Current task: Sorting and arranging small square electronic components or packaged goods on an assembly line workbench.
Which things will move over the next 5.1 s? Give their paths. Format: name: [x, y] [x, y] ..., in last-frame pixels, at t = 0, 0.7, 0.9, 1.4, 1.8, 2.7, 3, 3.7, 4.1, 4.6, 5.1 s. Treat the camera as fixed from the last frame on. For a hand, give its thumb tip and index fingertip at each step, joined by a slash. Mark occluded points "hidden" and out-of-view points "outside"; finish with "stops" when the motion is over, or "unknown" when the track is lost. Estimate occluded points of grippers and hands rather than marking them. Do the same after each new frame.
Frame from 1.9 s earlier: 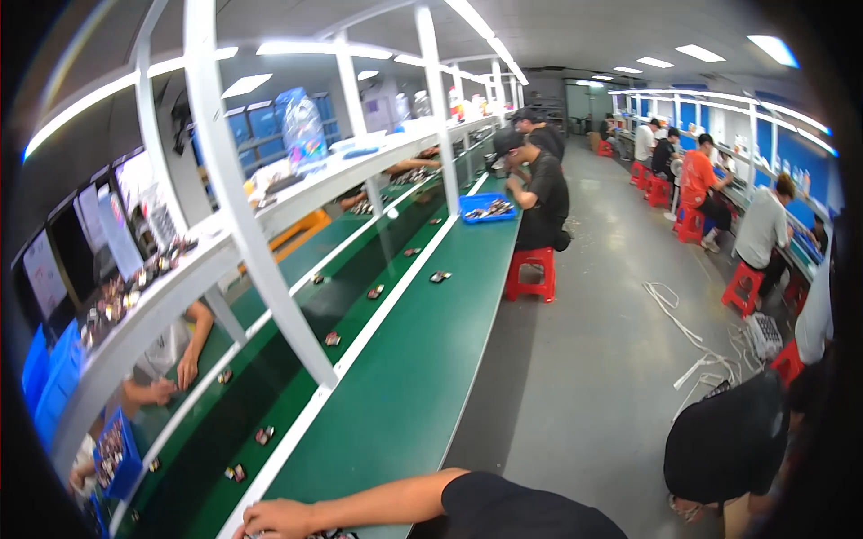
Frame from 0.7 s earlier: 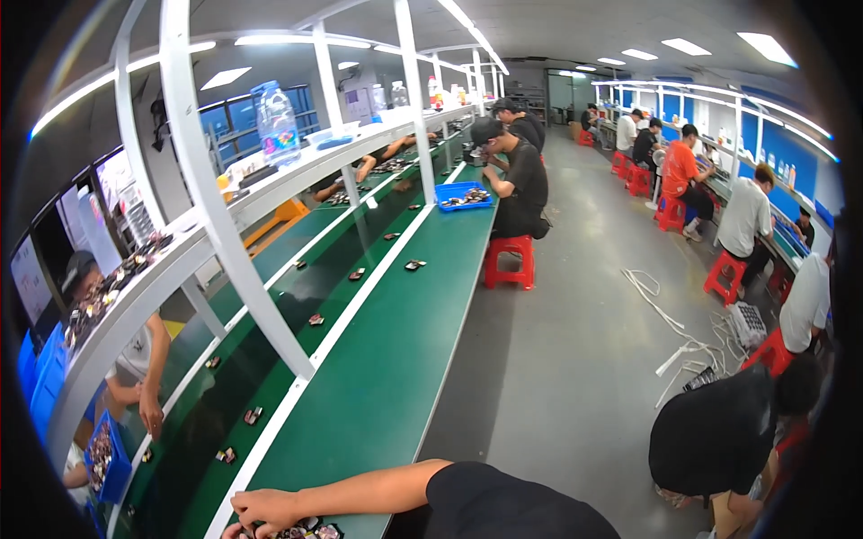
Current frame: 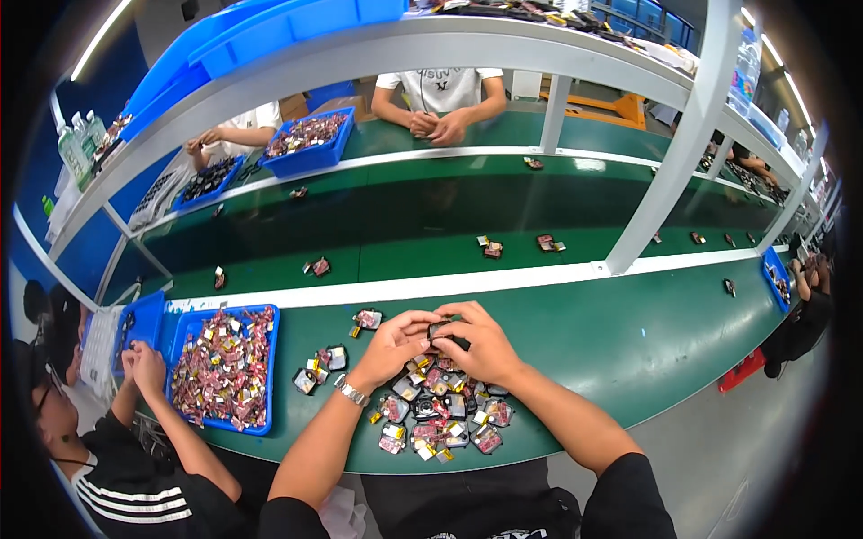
small black electronic module with pink board and battery: [438, 331] [444, 328] [446, 328] [445, 328] [447, 325] [440, 324] [437, 322] [439, 324] [441, 323] [446, 325] [499, 267]
left hand: [430, 340]/[439, 318] [429, 335]/[437, 319] [427, 335]/[435, 319] [425, 333]/[433, 319] [423, 331]/[431, 317] [426, 330]/[434, 314] [425, 329]/[431, 314] [427, 331]/[434, 317] [430, 332]/[434, 318] [427, 330]/[431, 318] [416, 319]/[419, 307]
right hand: [442, 345]/[440, 335] [442, 344]/[443, 335] [442, 344]/[442, 336] [440, 343]/[435, 334] [439, 345]/[434, 332] [444, 337]/[443, 326] [450, 336]/[442, 327] [449, 340]/[443, 331] [450, 337]/[442, 329] [437, 331]/[439, 318] [493, 260]/[498, 254]

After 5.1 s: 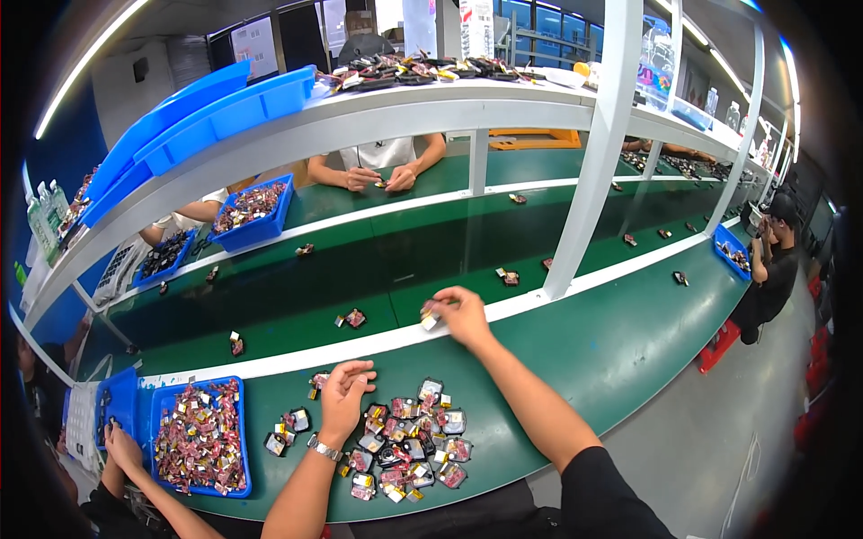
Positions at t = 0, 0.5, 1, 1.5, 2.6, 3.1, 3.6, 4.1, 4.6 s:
small black electronic module with pink board and battery: [433, 317] [484, 289] stops
small black electronic module with pink board and battery: [510, 278] [523, 275] [539, 280] [466, 334] [332, 380] [343, 374] [343, 377] [351, 376] [356, 382]
left hand: [365, 376]/[367, 364] [363, 377]/[369, 372] [341, 373]/[342, 367] [347, 365]/[356, 362] [370, 376]/[376, 359] [371, 377]/[377, 360] [377, 386]/[379, 363] [371, 381]/[375, 361] [373, 384]/[374, 376]
right hand: [431, 309]/[436, 303] [510, 279]/[523, 274] [472, 277]/[490, 260] [417, 340]/[409, 305] [386, 376]/[378, 366] [391, 387]/[383, 376] [387, 384]/[384, 380] stops

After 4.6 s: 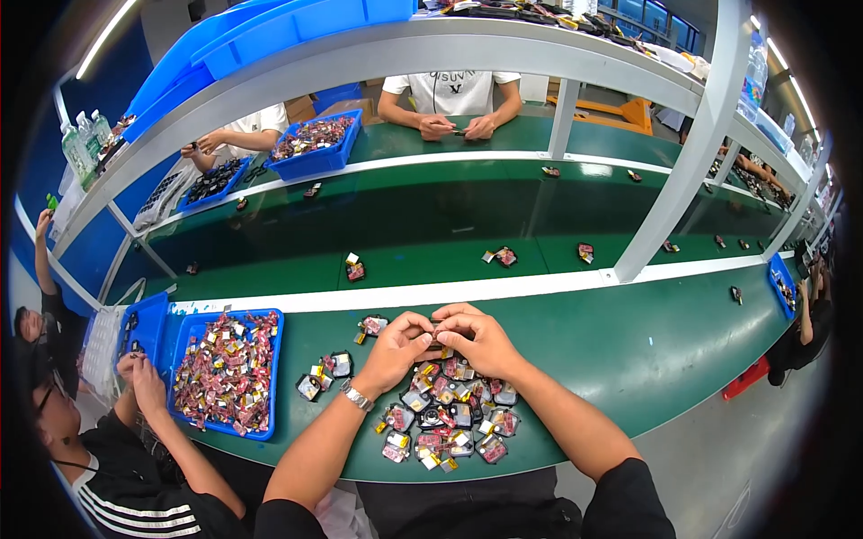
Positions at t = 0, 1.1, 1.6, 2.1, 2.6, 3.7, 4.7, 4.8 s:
left hand: [428, 337]/[430, 329] [417, 330]/[427, 319] stops

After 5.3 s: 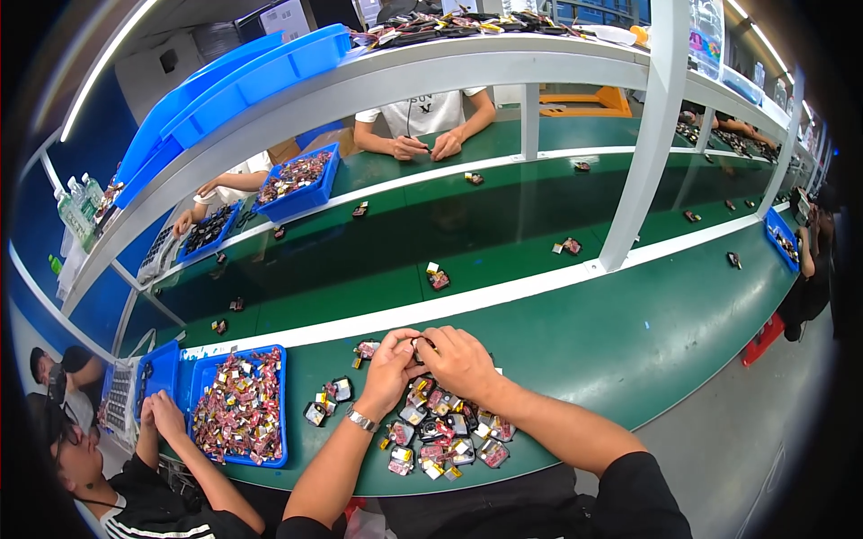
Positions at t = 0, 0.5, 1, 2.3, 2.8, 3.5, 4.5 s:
small black electronic module with pink board and battery: [417, 349] [423, 347] [503, 267] [532, 263] stops
small black electronic module with pink board and battery: [570, 247] [570, 247] [570, 247] [384, 372] [393, 365] [396, 363] [402, 355]
right hand: [430, 355]/[428, 345] [430, 350]/[427, 335] [507, 263]/[509, 260] [447, 356]/[415, 321] [443, 359]/[439, 350] [435, 365]/[433, 359] [428, 361]/[418, 348]

